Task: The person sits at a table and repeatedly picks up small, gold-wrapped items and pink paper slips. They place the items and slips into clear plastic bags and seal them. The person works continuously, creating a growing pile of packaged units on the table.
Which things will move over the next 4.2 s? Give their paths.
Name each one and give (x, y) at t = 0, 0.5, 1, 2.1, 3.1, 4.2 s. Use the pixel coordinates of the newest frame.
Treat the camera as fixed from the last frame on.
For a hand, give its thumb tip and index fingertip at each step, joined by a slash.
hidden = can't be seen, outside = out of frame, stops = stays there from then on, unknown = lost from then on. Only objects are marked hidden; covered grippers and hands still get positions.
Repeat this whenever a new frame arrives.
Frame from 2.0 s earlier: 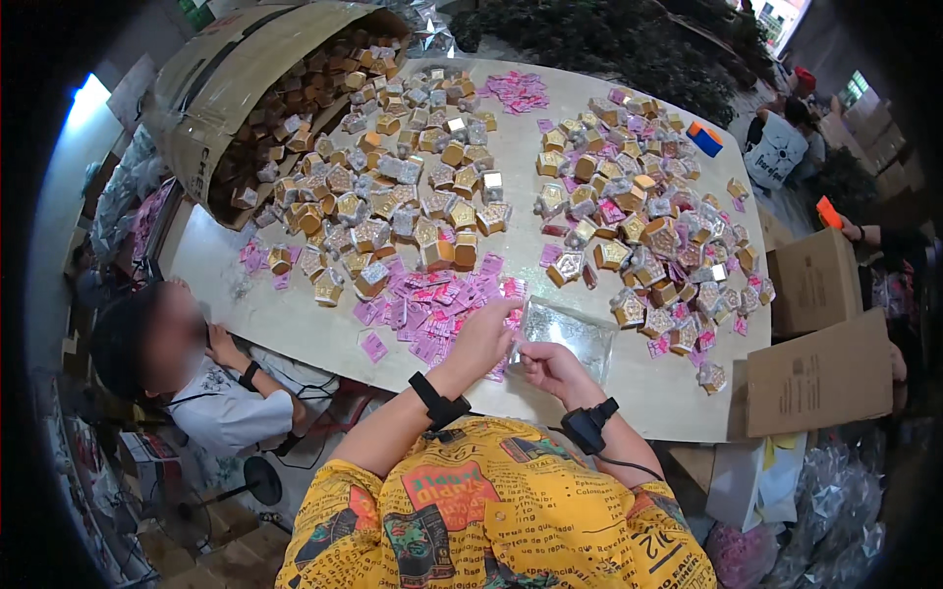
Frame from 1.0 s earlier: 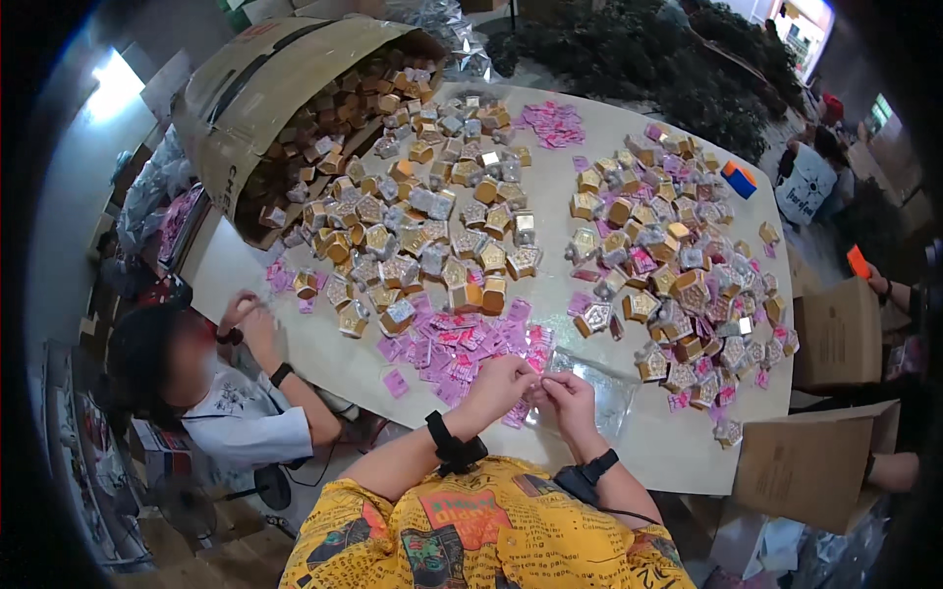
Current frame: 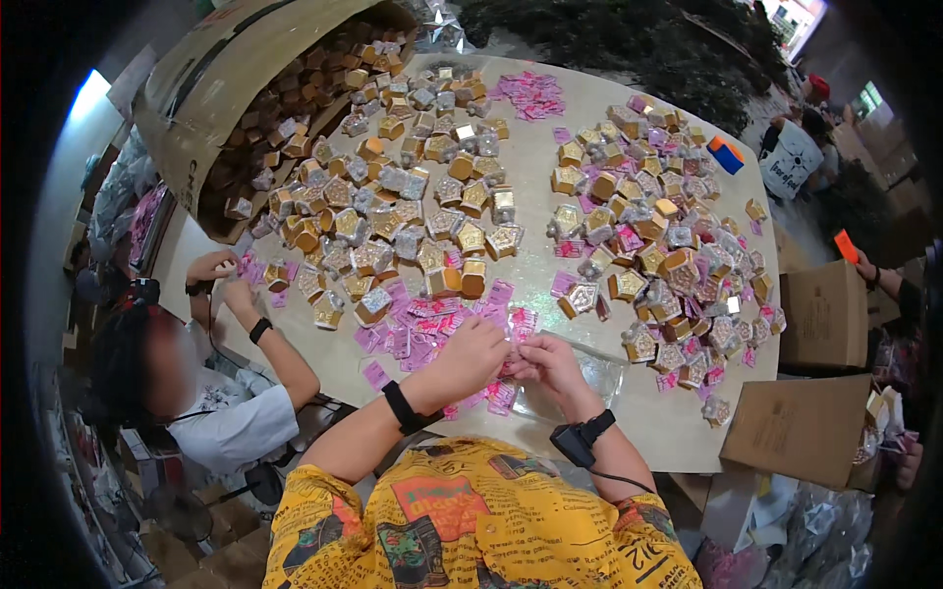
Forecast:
gold house-shaped ornament: (473, 277) (473, 277) (473, 277) (473, 277) (501, 274) (498, 329)
left hand: (502, 359)/(502, 356) (498, 366)/(500, 359) (505, 354)/(499, 358) (534, 322)/(533, 335) (489, 291)/(486, 252) (480, 343)/(482, 311)
right hand: (522, 347)/(517, 347) (517, 363)/(515, 363) (522, 370)/(522, 364) (540, 335)/(539, 332) (556, 308)/(555, 308) (533, 340)/(534, 334)

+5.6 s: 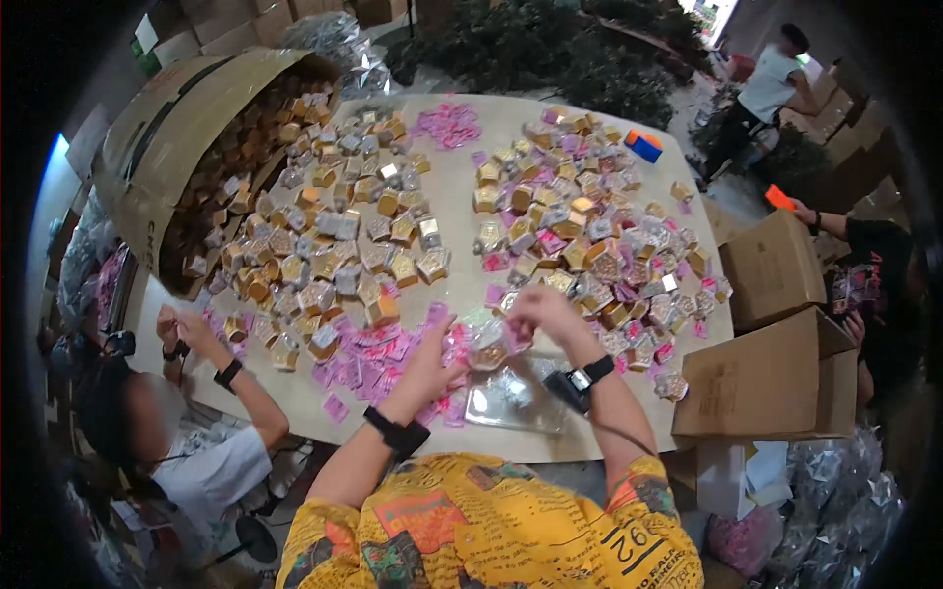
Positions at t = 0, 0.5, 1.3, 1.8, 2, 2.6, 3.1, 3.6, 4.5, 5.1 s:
pink paper tag: hidden hidden (431, 342) (454, 352) (458, 356) (471, 358) (466, 355) (458, 352) (473, 351) (469, 368)
left hand: (462, 363)/(457, 329) (447, 362)/(441, 330) (443, 357)/(426, 326) (470, 369)/(454, 340) (473, 370)/(459, 342) (480, 373)/(466, 344) (476, 364)/(458, 333) (479, 350)/(473, 345) (479, 345)/(477, 347) (464, 367)/(466, 353)
right hand: (512, 310)/(513, 314) (504, 393)/(506, 380) (516, 375)/(520, 374) (526, 386)/(527, 383) (534, 394)/(534, 392) (523, 398)/(521, 399) (507, 388)/(508, 391) (502, 357)/(509, 357) (488, 349)/(485, 341) (482, 349)/(478, 348)

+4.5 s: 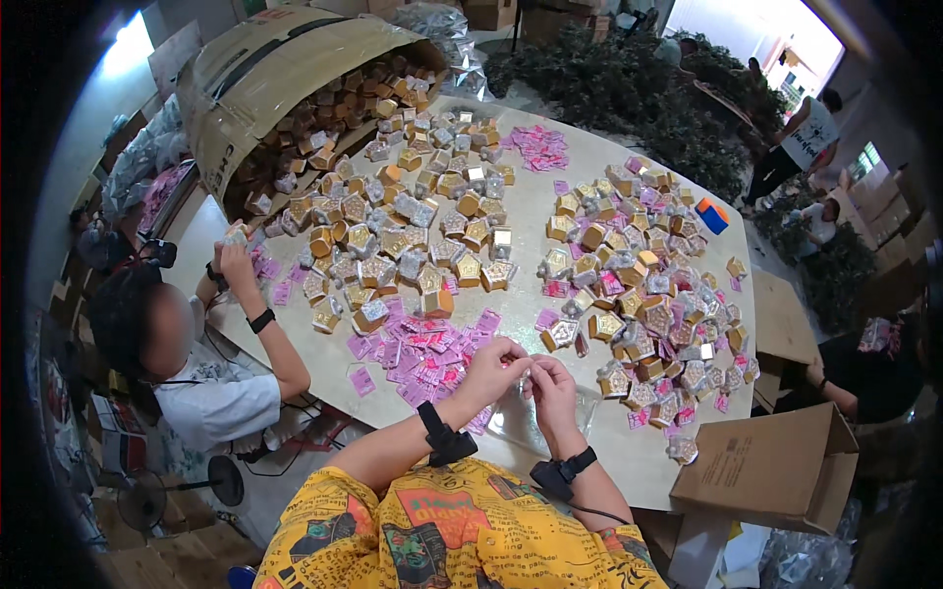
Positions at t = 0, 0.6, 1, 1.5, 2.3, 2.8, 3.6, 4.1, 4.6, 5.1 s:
gold house-shaped ornament: (498, 274) (498, 274) (498, 274) (498, 274) (510, 274) (505, 296) (505, 325) (499, 360) (496, 368) (494, 374)
left hand: (527, 361)/(525, 362) (510, 377)/(515, 365) (502, 362)/(506, 355) (506, 361)/(508, 365) (508, 287)/(510, 268) (486, 311)/(496, 281) (485, 336)/(503, 307) (481, 369)/(500, 342) (480, 375)/(496, 349) (479, 387)/(496, 357)
right hand: (534, 367)/(533, 359) (528, 365)/(525, 363) (520, 363)/(516, 360) (522, 363)/(518, 353) (564, 340)/(565, 337) (534, 311)/(536, 307) (537, 336)/(538, 335) (528, 363)/(529, 365) (524, 365)/(520, 367) (518, 371)/(521, 374)

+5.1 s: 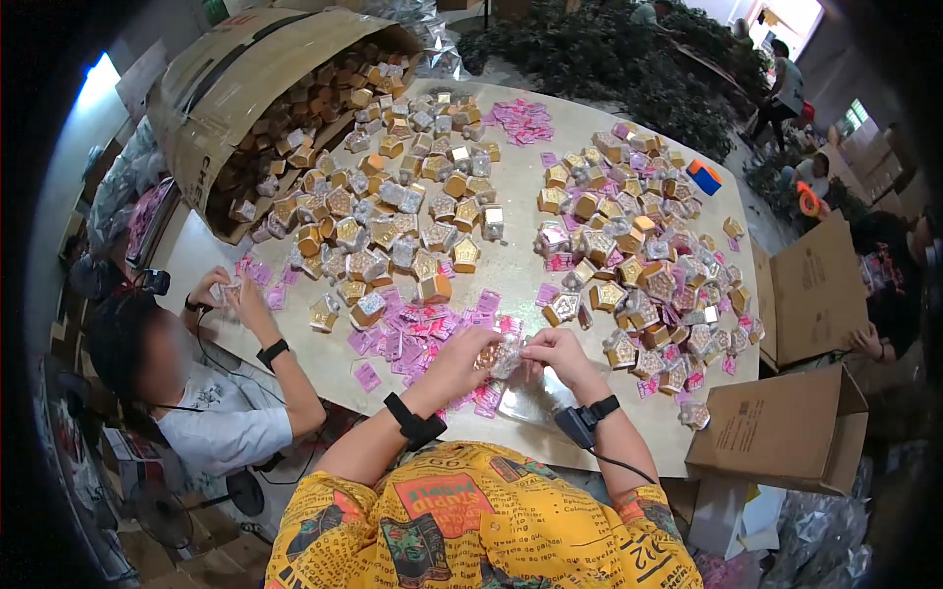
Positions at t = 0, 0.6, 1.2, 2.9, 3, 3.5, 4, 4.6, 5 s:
pink paper tag: hidden hidden (479, 313) (554, 365) (556, 364) (558, 361) (534, 367) (531, 367) (520, 393)
left hand: (485, 371)/(499, 339) (490, 312)/(486, 300) (483, 318)/(479, 318) (549, 364)/(550, 363) (550, 364)/(550, 363) (548, 371)/(551, 367) (537, 371)/(540, 365) (531, 368)/(536, 363) (524, 382)/(531, 371)
right hand: (523, 351)/(527, 353) (628, 299)/(631, 286) (537, 384)/(541, 384) (572, 360)/(568, 362) (572, 360)/(568, 362) (568, 365)/(564, 367) (563, 373)/(563, 370) (544, 370)/(542, 367) (533, 382)/(530, 380)

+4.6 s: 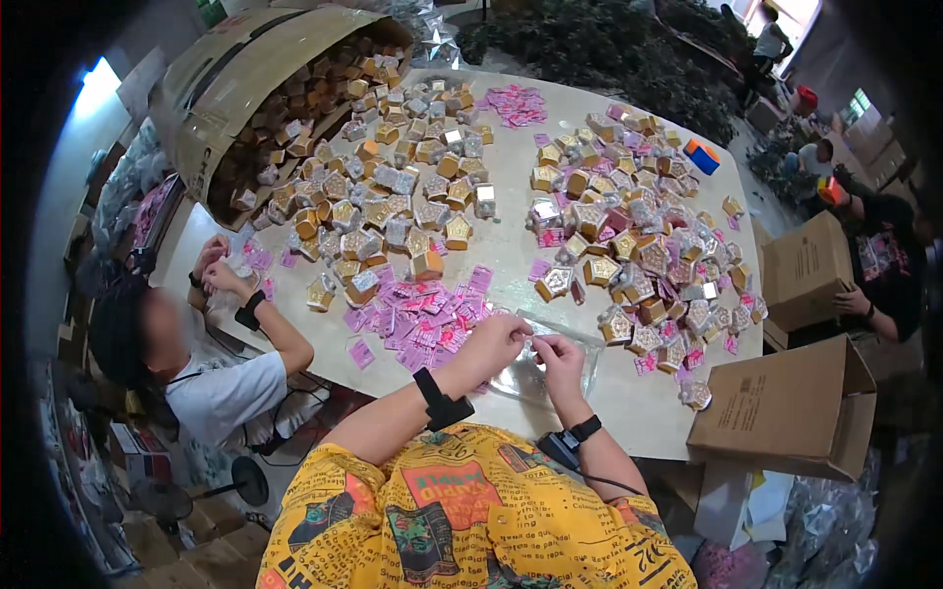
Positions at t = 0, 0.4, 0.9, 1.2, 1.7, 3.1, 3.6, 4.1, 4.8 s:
gold house-shaped ornament: (426, 264) (426, 264) (426, 264) (426, 264) (426, 264) (449, 272) (455, 276) stops
pink paper tag: (522, 339) (509, 365) (508, 381) (496, 373) (479, 345) hidden hidden hidden hidden
left hand: (521, 339)/(526, 335) (512, 352)/(520, 342) (501, 368)/(513, 353) (484, 366)/(484, 359) (480, 357)/(478, 367) (428, 261)/(442, 261) (435, 264)/(449, 262) stops
right hand: (535, 342)/(533, 340) (524, 354)/(521, 352) (511, 366)/(509, 367) (499, 360)/(498, 363) (493, 371)/(493, 366) (483, 293)/(482, 284) (487, 294)/(492, 292) (496, 294)/(499, 295) (497, 292)/(500, 291)

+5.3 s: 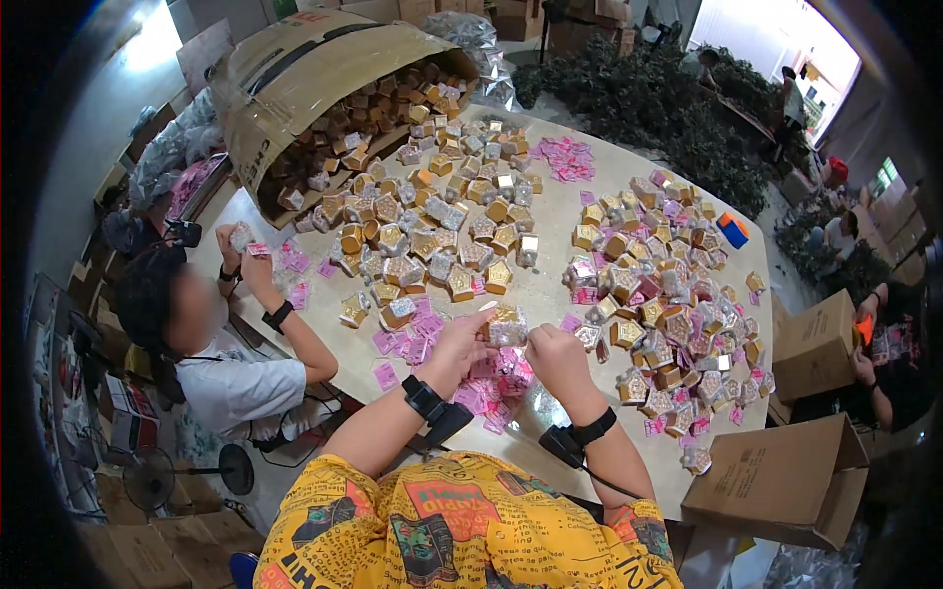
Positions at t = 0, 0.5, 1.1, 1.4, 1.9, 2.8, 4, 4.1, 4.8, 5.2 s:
pink paper tag: hidden hidden hidden hidden hidden (501, 343) (527, 342) (527, 340) (526, 370) (521, 365)
left hand: (490, 310)/(497, 318) (495, 322)/(503, 330) (507, 350)/(511, 347) (523, 351)/(523, 350) (497, 344)/(500, 345) (503, 354)/(503, 348) (527, 336)/(528, 337) (528, 334)/(528, 333) (518, 358)/(518, 358) (513, 354)/(512, 355)
right hand: (531, 345)/(534, 342) (528, 355)/(532, 359) (587, 372)/(591, 366) (554, 403)/(556, 401) (551, 370)/(552, 371) (530, 352)/(534, 352) (534, 333)/(534, 335) (534, 330)/(535, 332) (544, 340)/(550, 342) (532, 350)/(534, 353)

